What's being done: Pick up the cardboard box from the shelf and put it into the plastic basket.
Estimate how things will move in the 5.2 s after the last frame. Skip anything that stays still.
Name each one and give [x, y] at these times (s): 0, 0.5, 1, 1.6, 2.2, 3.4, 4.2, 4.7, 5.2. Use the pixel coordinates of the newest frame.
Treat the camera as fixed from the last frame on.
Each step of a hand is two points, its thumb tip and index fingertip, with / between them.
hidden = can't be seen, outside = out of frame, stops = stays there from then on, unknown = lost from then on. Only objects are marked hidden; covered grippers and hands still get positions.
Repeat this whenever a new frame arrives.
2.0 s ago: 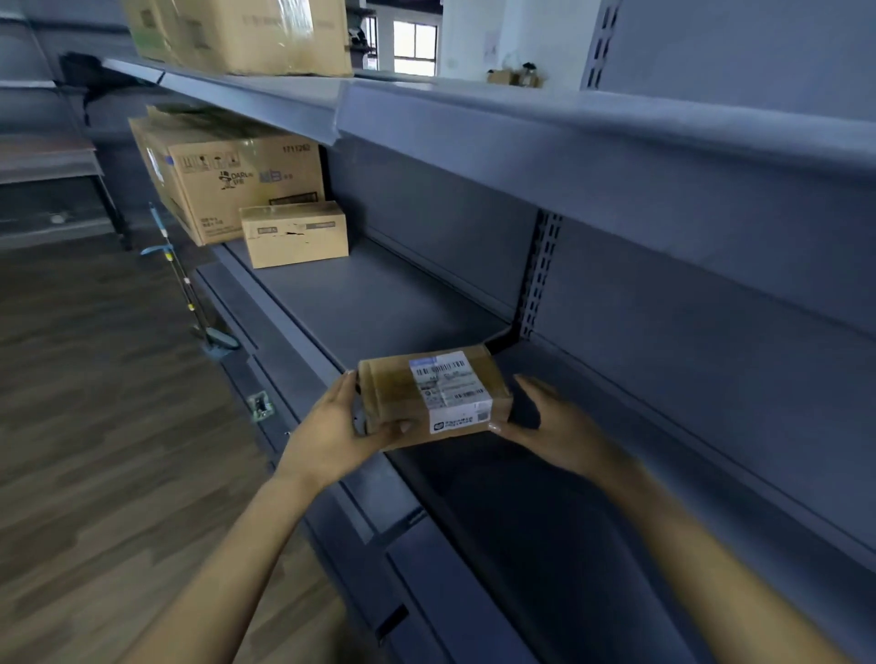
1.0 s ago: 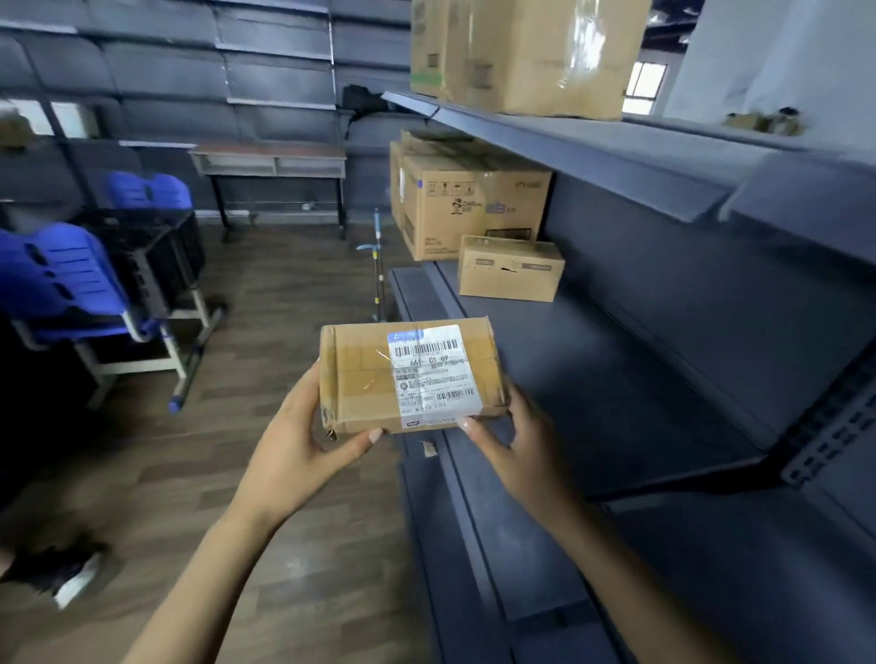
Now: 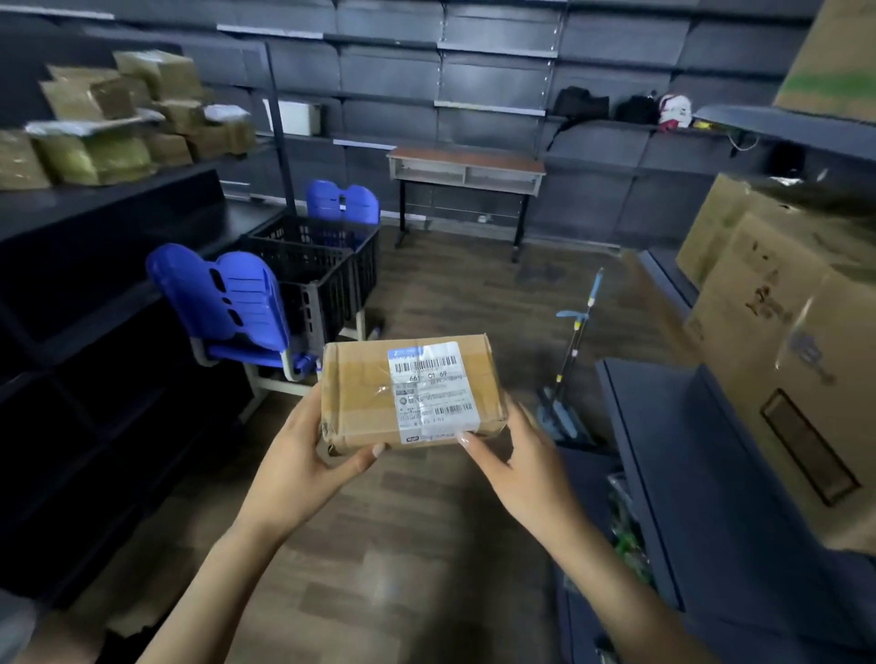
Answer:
flat cardboard box with blue-marked label: [412, 392] [402, 247] [374, 192] [320, 177] [276, 140] [260, 244] hidden hidden [248, 268]
left hand: [383, 446]/[362, 385] [389, 284]/[374, 262] [369, 218]/[353, 204] [325, 197]/[295, 188] [283, 160]/[251, 150] [271, 264]/[247, 261] unknown
right hand: [462, 433]/[478, 387] [428, 276]/[433, 261] [394, 216]/[393, 206] [337, 191]/[328, 182] [293, 153]/[284, 144] [274, 237]/[269, 238] unknown

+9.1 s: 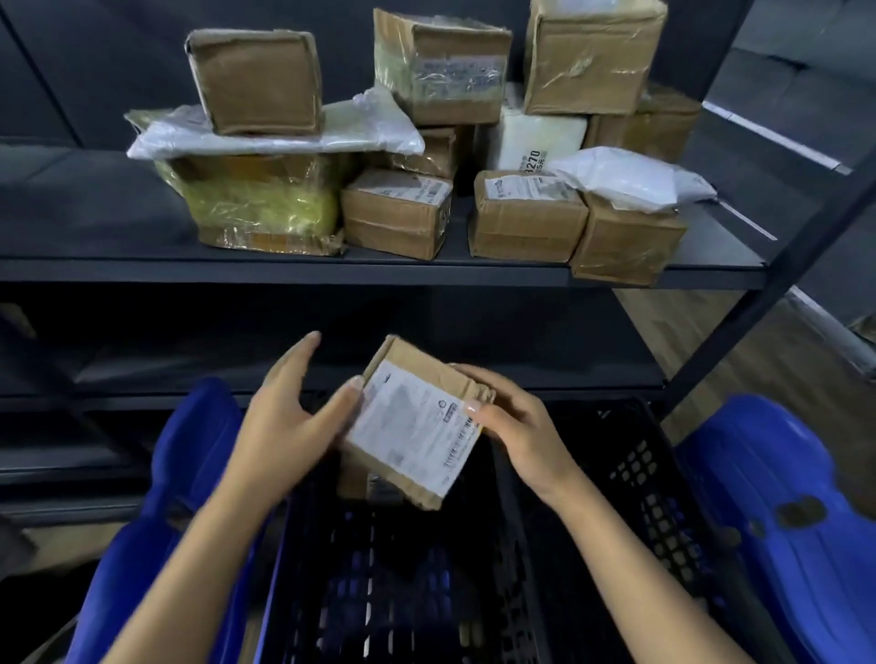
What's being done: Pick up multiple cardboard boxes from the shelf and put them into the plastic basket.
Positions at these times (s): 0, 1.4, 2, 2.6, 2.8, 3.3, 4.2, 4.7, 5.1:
small square cardboard box with white label: [415, 422] [421, 390] [425, 450] [443, 485] [444, 487] [444, 477] stops
left hand: [359, 381]/[320, 326] [397, 417]/[403, 401] [403, 468]/[392, 436] [403, 528]/[376, 497] [405, 532]/[378, 501] [404, 536]/[380, 505] [400, 520]/[373, 485] [395, 370]/[349, 315] [329, 248]/[266, 188]
right hand: [460, 403]/[444, 368] [444, 417]/[443, 396] [443, 481]/[440, 488] [454, 505]/[454, 525] [455, 512]/[455, 527] [451, 496]/[448, 501] [437, 498]/[461, 496] [425, 360]/[468, 311] [404, 238]/[452, 183]

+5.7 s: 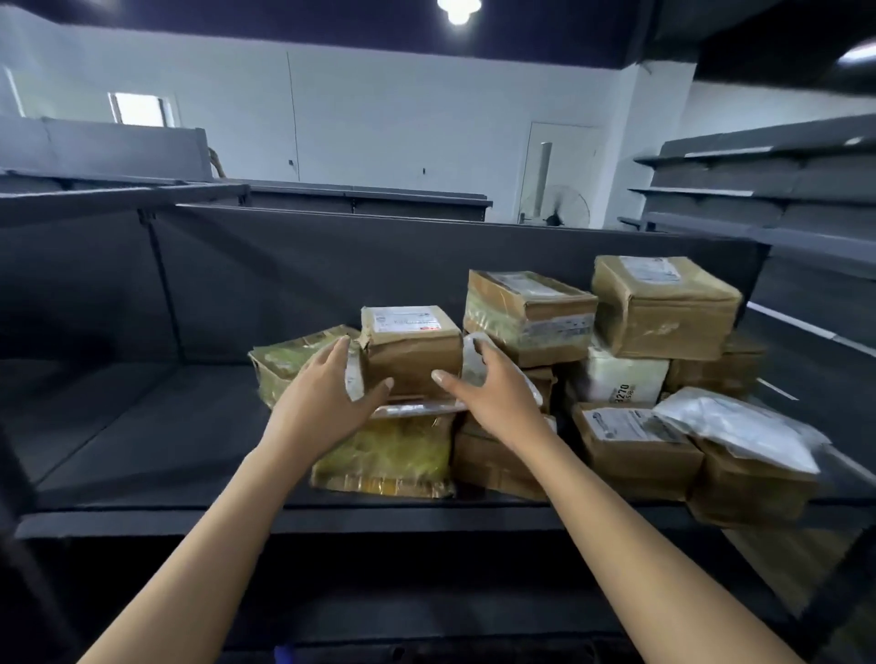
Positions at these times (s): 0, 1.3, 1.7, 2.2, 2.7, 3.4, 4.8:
cardboard box with red-marked label: [409, 352] [572, 591] outside outside outside outside outside
left hand: [389, 378]/[343, 329] outside/[495, 577] outside outside outside outside outside
right hand: [432, 371]/[475, 332] outside/[620, 574] outside outside outside outside outside

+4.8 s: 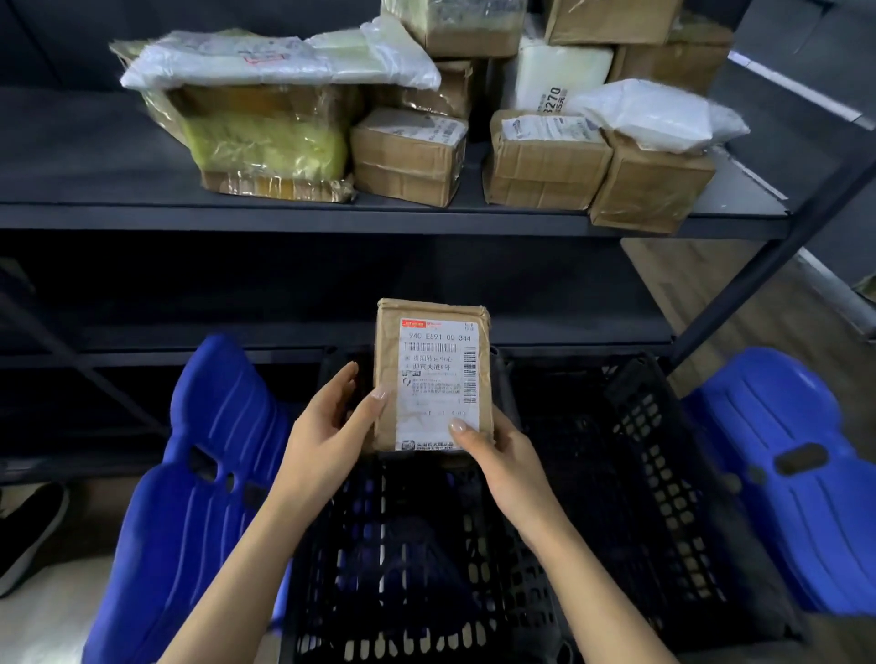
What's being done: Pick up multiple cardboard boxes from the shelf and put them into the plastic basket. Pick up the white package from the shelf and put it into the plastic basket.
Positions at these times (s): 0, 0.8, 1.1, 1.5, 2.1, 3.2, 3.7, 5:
cardboard box with red-marked label: [433, 378] [381, 499] [371, 496] [364, 487] stops
long white plastic package with red sticker: [281, 60] [281, 60] [281, 60] [281, 60] [281, 60] [281, 60] [286, 47] [340, 59]
left hand: [381, 389]/[353, 356] [342, 474]/[310, 447] [340, 479]/[314, 442] [332, 481]/[309, 447] [348, 479]/[323, 444] [288, 148]/[233, 56] [227, 86]/[180, 11] [218, 114]/[219, 64]
right hand: [449, 423]/[447, 393] [386, 532]/[398, 518] [375, 513]/[387, 503] [371, 506]/[379, 502] [377, 484]/[412, 443] [374, 142]/[423, 83] [377, 94]/[414, 35] [494, 99]/[495, 37]

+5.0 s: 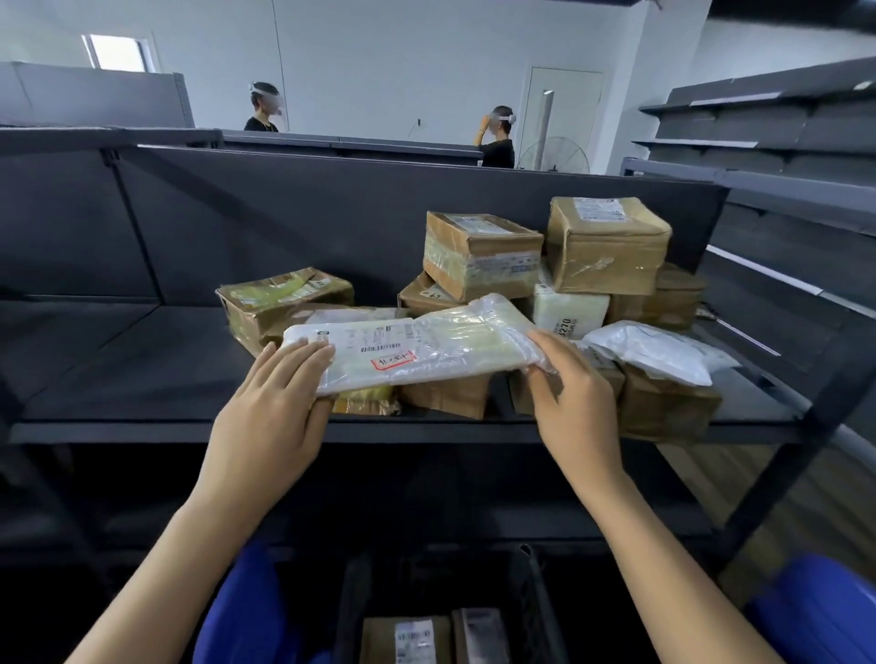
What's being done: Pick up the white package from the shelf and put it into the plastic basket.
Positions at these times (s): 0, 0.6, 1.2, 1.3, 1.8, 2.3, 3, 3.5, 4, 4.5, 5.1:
long white plastic package with red sticker: [415, 346] [571, 558] outside [532, 660] [516, 573] [504, 524] [449, 562] [455, 648] outside outside outside
left hand: [321, 397]/[324, 355] [511, 651]/[460, 539] [466, 592]/[477, 588] [466, 580]/[470, 571] [451, 552]/[460, 544] [456, 546]/[468, 537] [450, 630]/[461, 617] [341, 635]/[336, 613] outside/[328, 651] outside outside
right hand: [533, 368]/[531, 328] [691, 544]/[687, 493] [655, 530]/[659, 469] [649, 523]/[676, 456] [567, 535]/[554, 528] [570, 528]/[547, 521] [537, 565]/[529, 558] [555, 643]/[540, 619] [544, 645]/[545, 641] outside outside

